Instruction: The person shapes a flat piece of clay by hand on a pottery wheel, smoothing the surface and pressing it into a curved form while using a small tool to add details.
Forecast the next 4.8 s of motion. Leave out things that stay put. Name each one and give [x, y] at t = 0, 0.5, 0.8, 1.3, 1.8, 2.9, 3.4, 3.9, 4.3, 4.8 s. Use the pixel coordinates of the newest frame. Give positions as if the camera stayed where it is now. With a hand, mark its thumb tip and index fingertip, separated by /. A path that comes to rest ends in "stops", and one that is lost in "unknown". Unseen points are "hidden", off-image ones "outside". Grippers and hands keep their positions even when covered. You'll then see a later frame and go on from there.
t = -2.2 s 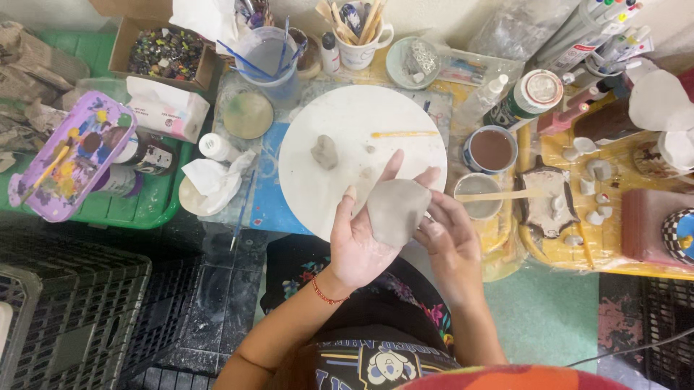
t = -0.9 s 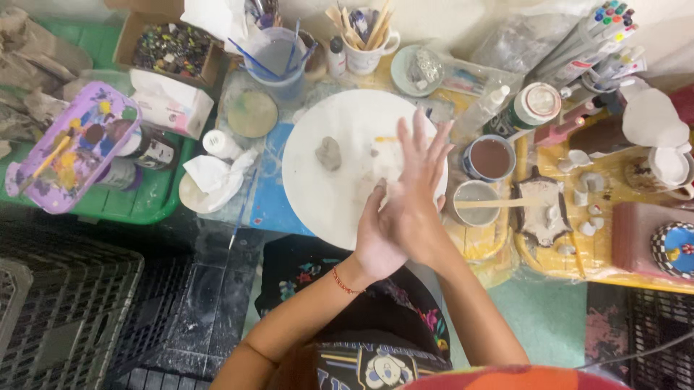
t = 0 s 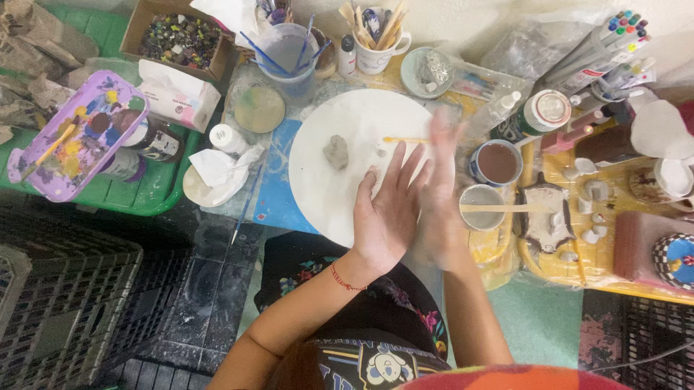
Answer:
flat gray clay slab: hidden hidden [416, 221] [454, 224] [448, 216] [452, 186] [399, 221] [381, 219] [370, 227] [378, 232]
left hand: [371, 170]/[406, 141] [375, 169]/[398, 120] [367, 163]/[388, 113] [430, 224]/[441, 219] [427, 222]/[429, 218] [376, 166]/[407, 156] [371, 169]/[444, 156] [357, 165]/[418, 140] [362, 178]/[411, 149] [361, 167]/[416, 136]
right hand: [436, 176]/[437, 120] [394, 202]/[414, 137] [483, 186]/[476, 118] [568, 193]/[531, 110] [535, 221]/[516, 129] [459, 195]/[476, 160] [426, 225]/[464, 174] [497, 188]/[505, 126] [372, 188]/[404, 129] [382, 172]/[426, 135]

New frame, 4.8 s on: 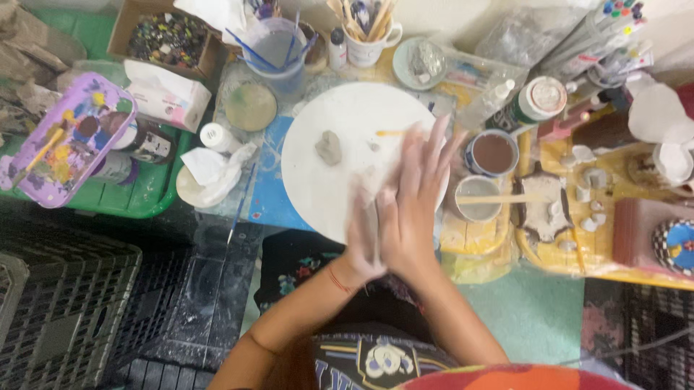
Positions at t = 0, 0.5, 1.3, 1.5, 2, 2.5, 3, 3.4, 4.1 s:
flat gray clay slab: [371, 233] [375, 216] [377, 225] [380, 227] [362, 238] [355, 235] [354, 235] [355, 233] [368, 223]
left hand: [350, 168]/[406, 135] [352, 159]/[407, 125] [362, 163]/[425, 136] [362, 165]/[428, 137] [311, 187]/[378, 132] [290, 206]/[329, 130] [291, 214]/[323, 137] [294, 198]/[333, 126] [324, 160]/[380, 110]
right hand: [374, 172]/[417, 133] [509, 197]/[514, 135] [398, 255]/[445, 191] [400, 252]/[440, 189] [427, 260]/[430, 203] [395, 271]/[392, 221] [396, 273]/[397, 224] [386, 276]/[390, 226] [398, 284]/[393, 241]

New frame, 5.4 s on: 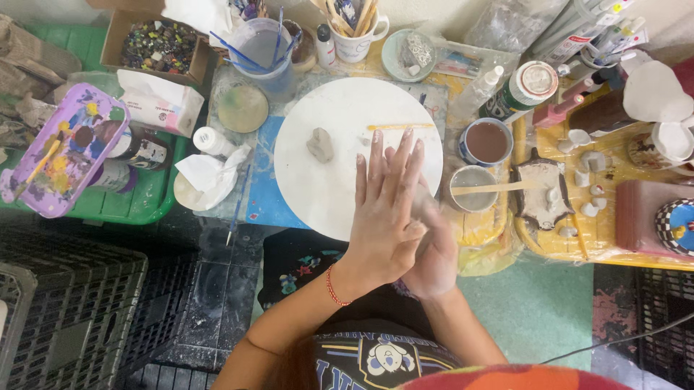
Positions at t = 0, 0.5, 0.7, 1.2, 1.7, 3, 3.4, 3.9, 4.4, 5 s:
flat gray clay slab: [418, 208] [422, 219] [434, 216] [434, 221] [416, 231] [385, 178] stops
tiny gray clay bit: [364, 141] [364, 141] [364, 141] [364, 141] [364, 141] [364, 141] [358, 170] [365, 187] hidden hidden
left hand: [432, 215]/[415, 144] [358, 183]/[401, 158] [382, 194]/[419, 172] [406, 212]/[428, 182] [400, 233]/[402, 194] [310, 190]/[303, 160] [330, 181]/[336, 152] [352, 184]/[361, 181] [350, 180]/[352, 173] [356, 178]/[357, 157]
right hand: [433, 201]/[405, 158] [457, 195]/[422, 152] [460, 206]/[441, 169] [465, 208]/[475, 154] [430, 228]/[426, 209] [373, 145]/[367, 123] [355, 163]/[352, 150] [359, 190]/[360, 177] [389, 179]/[392, 170] [421, 181]/[426, 178]

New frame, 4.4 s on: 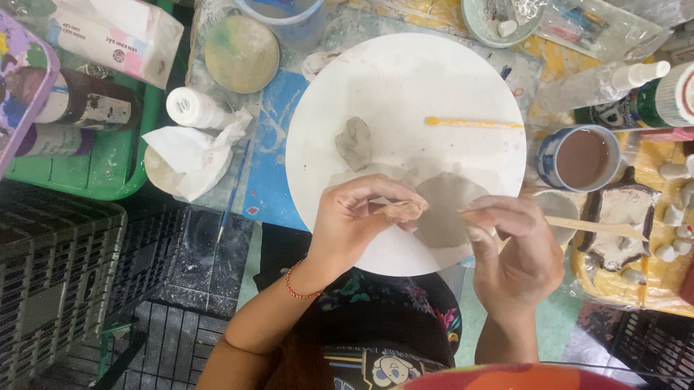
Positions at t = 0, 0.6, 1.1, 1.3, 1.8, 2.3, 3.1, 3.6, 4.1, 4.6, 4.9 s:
left hand: [412, 212]/[416, 203] [419, 211]/[426, 182] [422, 212]/[426, 186] [417, 207]/[418, 192] [417, 200]/[421, 189] [427, 196]/[446, 173] [471, 153]/[490, 129] [505, 163]/[495, 117] [504, 174]/[519, 108] [486, 164]/[500, 124] [447, 111]/[539, 94]
right hand: [469, 221]/[478, 215] [504, 217]/[514, 216] [478, 220]/[484, 219] [507, 212]/[497, 222] [482, 179]/[484, 155] [478, 207]/[491, 180] [480, 207]/[498, 177] [511, 178]/[549, 158] [514, 174]/[547, 153] [536, 162]/[548, 160] [483, 183]/[488, 169]

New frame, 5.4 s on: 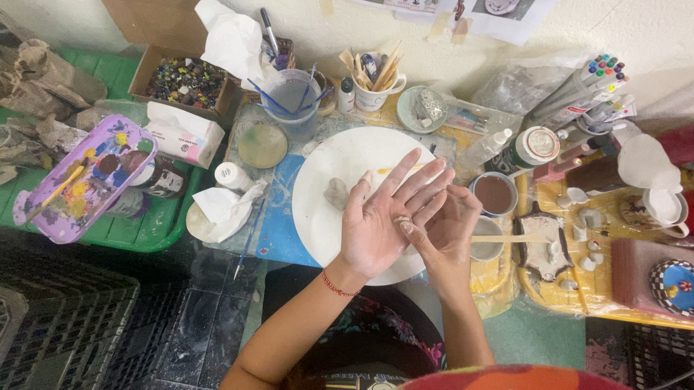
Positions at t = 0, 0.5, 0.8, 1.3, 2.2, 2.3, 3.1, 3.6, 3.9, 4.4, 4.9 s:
left hand: [367, 170]/[420, 149] [372, 178]/[421, 157] [371, 179]/[421, 160] [369, 186]/[421, 172] [350, 190]/[435, 190] [346, 191]/[430, 192] [336, 176]/[396, 154] [349, 176]/[404, 158] [338, 173]/[387, 150] [354, 177]/[391, 160] [354, 182]/[405, 160]
right hand: [405, 226]/[448, 185] [401, 227]/[405, 204] [390, 239]/[400, 215] [392, 239]/[389, 222] [395, 247]/[401, 226] [394, 248]/[399, 226] [383, 233]/[383, 227] [379, 219]/[381, 197] [374, 224]/[374, 200] [372, 219]/[375, 195] [382, 217]/[378, 201]

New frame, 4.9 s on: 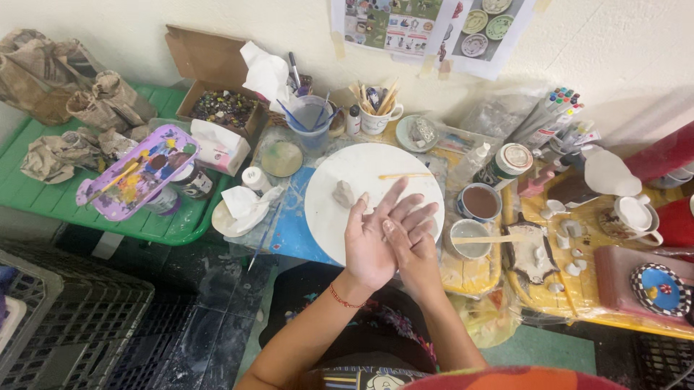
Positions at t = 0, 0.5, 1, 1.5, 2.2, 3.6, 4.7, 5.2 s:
left hand: [361, 196]/[404, 179] [347, 197]/[395, 177] [346, 200]/[386, 179] [342, 201]/[385, 181] [346, 204]/[387, 186] [344, 208]/[393, 189] [346, 208]/[393, 188] [350, 209]/[394, 191]
right hand: [385, 232]/[381, 221] [379, 241]/[383, 222] [377, 251]/[378, 232] [371, 257]/[379, 235] [371, 250]/[377, 235] [381, 245]/[378, 237] [375, 245]/[384, 230] [372, 244]/[385, 227]

